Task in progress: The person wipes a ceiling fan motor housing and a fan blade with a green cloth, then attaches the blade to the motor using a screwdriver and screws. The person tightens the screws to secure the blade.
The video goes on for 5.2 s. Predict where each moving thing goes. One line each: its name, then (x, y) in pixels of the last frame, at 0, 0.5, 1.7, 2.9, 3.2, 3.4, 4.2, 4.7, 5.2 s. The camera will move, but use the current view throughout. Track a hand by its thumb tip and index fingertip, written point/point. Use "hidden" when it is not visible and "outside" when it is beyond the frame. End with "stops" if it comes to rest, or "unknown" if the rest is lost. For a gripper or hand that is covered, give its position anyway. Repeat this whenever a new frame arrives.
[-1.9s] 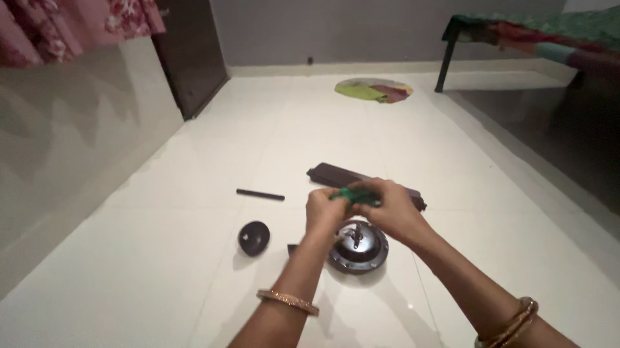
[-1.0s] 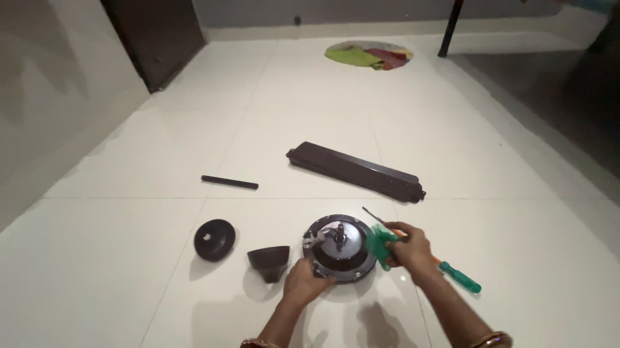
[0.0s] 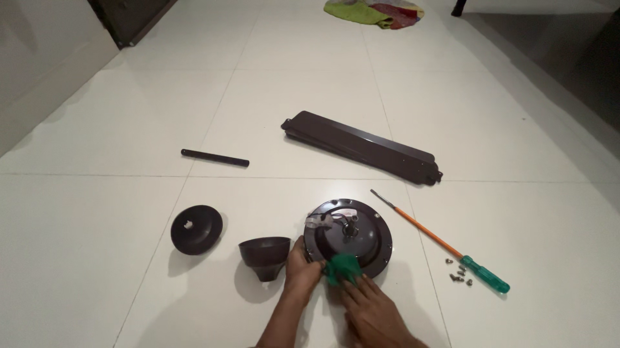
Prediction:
green cloth: (343, 269) (389, 222) (387, 213) (379, 265) (372, 275) (417, 274) (334, 271) (413, 292) (382, 288)
round dark fan motor housing: (348, 241) (350, 237) (359, 248) (363, 270) (364, 271) (364, 270) (358, 266) (353, 266) (358, 269)
left hand: (324, 261)/(317, 235) (316, 250)/(307, 219) (328, 259)/(313, 239) (331, 282)/(324, 247) (329, 281)/(322, 264) (328, 284)/(323, 270) (319, 275)/(319, 270) (322, 273)/(324, 288) (331, 278)/(327, 256)
right hand: (348, 315)/(343, 287) (404, 258)/(385, 234) (412, 255)/(386, 225) (388, 305)/(377, 291) (379, 311)/(373, 305) (424, 278)/(426, 279) (348, 322)/(324, 290) (416, 302)/(415, 304) (391, 312)/(379, 296)

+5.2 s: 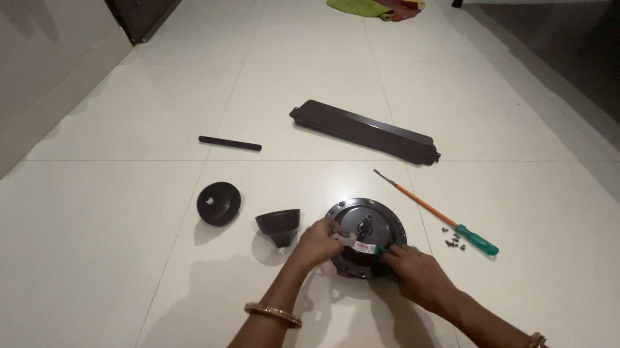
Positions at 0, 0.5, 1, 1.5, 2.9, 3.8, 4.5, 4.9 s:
green cloth: (387, 255) (359, 260) (356, 265) (415, 193) (393, 206) (384, 271) (487, 277) (480, 271)
left hand: (340, 247)/(336, 229) (333, 240)/(331, 227) (327, 248)/(326, 239) (335, 256)/(322, 226) (328, 245)/(323, 231) (333, 252)/(321, 226) (332, 245)/(320, 225) (337, 252)/(327, 227)
right hand: (395, 276)/(384, 262) (367, 281)/(365, 275) (367, 290)/(356, 283) (429, 203)/(417, 187) (403, 239)/(384, 211) (398, 303)/(383, 294) (497, 263)/(497, 262) (493, 262)/(484, 256)

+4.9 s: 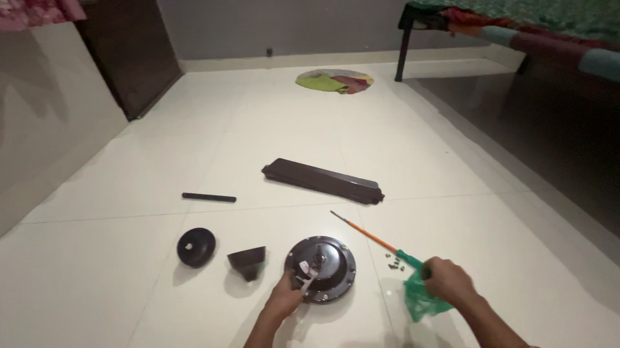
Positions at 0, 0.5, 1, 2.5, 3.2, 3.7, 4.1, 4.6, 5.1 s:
green cloth: (423, 295) (396, 285) (378, 282) (474, 280) (402, 268) (416, 241) (432, 204) (381, 217) (367, 215)
left hand: (302, 289)/(294, 269) (357, 294)/(364, 266) (368, 262)/(368, 272) (324, 267)/(326, 258) (367, 235)/(361, 250) (358, 218)/(360, 222) (307, 201)/(302, 203) (317, 210)/(317, 208) (317, 217)/(316, 219)
right hand: (431, 285)/(425, 281) (407, 271)/(394, 267) (374, 290)/(370, 257) (471, 261)/(466, 252) (388, 248)/(383, 242) (409, 216)/(410, 229) (436, 194)/(444, 190) (380, 202)/(384, 208) (367, 202)/(373, 208)

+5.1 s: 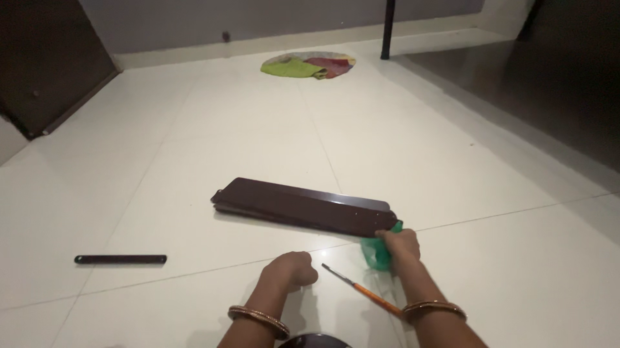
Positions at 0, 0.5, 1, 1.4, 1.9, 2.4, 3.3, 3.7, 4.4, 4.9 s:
green cloth: (379, 250) (390, 223) (551, 286) outside outside outside hidden outside outside hidden
dark brown fan blade: (310, 205) (324, 198) (347, 206) outside outside outside outside outside outside hidden
left hand: (306, 276)/(305, 273) (307, 283)/(302, 279) (229, 287)/(246, 268) outside outside unknown
right hand: (376, 231)/(386, 238) (405, 204)/(404, 203) (551, 240)/(555, 244) outside outside outside unknown

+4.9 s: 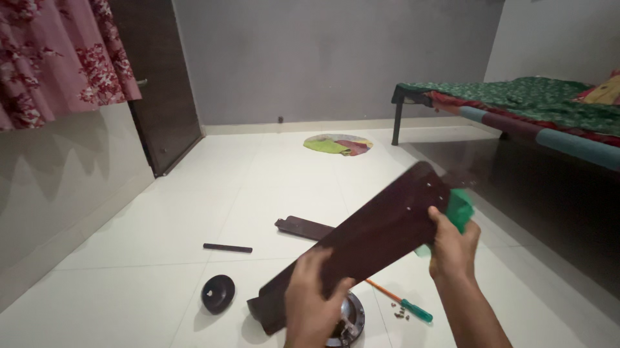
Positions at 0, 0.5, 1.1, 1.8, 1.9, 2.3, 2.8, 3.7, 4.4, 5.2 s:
green cloth: (455, 213) (381, 183) (316, 191) (406, 164) (373, 182) (322, 237) (339, 190) (335, 207) (339, 317) (336, 318)
dark brown fan blade: (360, 242) (339, 225) (337, 249) (334, 235) (335, 235) (328, 233) (356, 256) (342, 256) (310, 247) (324, 246)
left hand: (348, 285)/(324, 260) (342, 259)/(334, 226) (338, 252)/(343, 240) (313, 240)/(315, 238) (315, 241)/(323, 237) (288, 236)/(320, 246) (337, 255)/(348, 261) (310, 239)/(326, 248) (284, 224)/(299, 226) (301, 262)/(329, 264)
right hand: (434, 210)/(445, 210) (369, 188)/(371, 196) (332, 216)/(342, 177) (433, 176)/(430, 159) (400, 186)/(391, 174) (319, 275)/(312, 262) (345, 200)/(332, 185) (338, 233)/(334, 199) outside/(327, 305) (335, 345)/(328, 305)

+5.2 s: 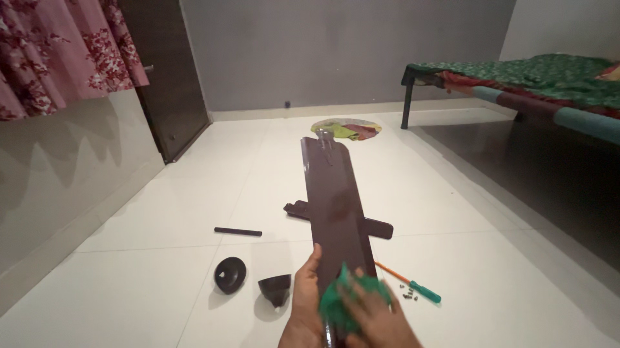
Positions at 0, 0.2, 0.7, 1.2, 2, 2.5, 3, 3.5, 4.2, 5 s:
green cloth: (351, 298) (344, 315) (354, 213) (366, 324) (407, 188) (412, 236) (467, 222) (359, 255) (448, 254) (464, 249)
dark brown fan blade: (337, 227) (347, 224) (369, 259) (308, 233) (376, 237) (356, 249) (328, 285) (346, 282) (319, 291) (328, 277)
left hand: (314, 243)/(343, 245) (301, 241)/(343, 240) (330, 245)/(362, 256) (296, 241)/(317, 234) (346, 272)/(356, 256) (336, 241)/(326, 270) (325, 246)/(308, 275) (340, 239)/(325, 277) (332, 259)/(305, 275) (322, 287)/(346, 260)
right hand: (349, 325)/(342, 286) (340, 332)/(328, 301) (357, 221)/(338, 207) outside/(349, 318) (406, 194)/(415, 179) (409, 224)/(402, 224) (465, 231)/(463, 215) (336, 286)/(340, 245) (438, 251)/(440, 255) (461, 235)/(464, 254)

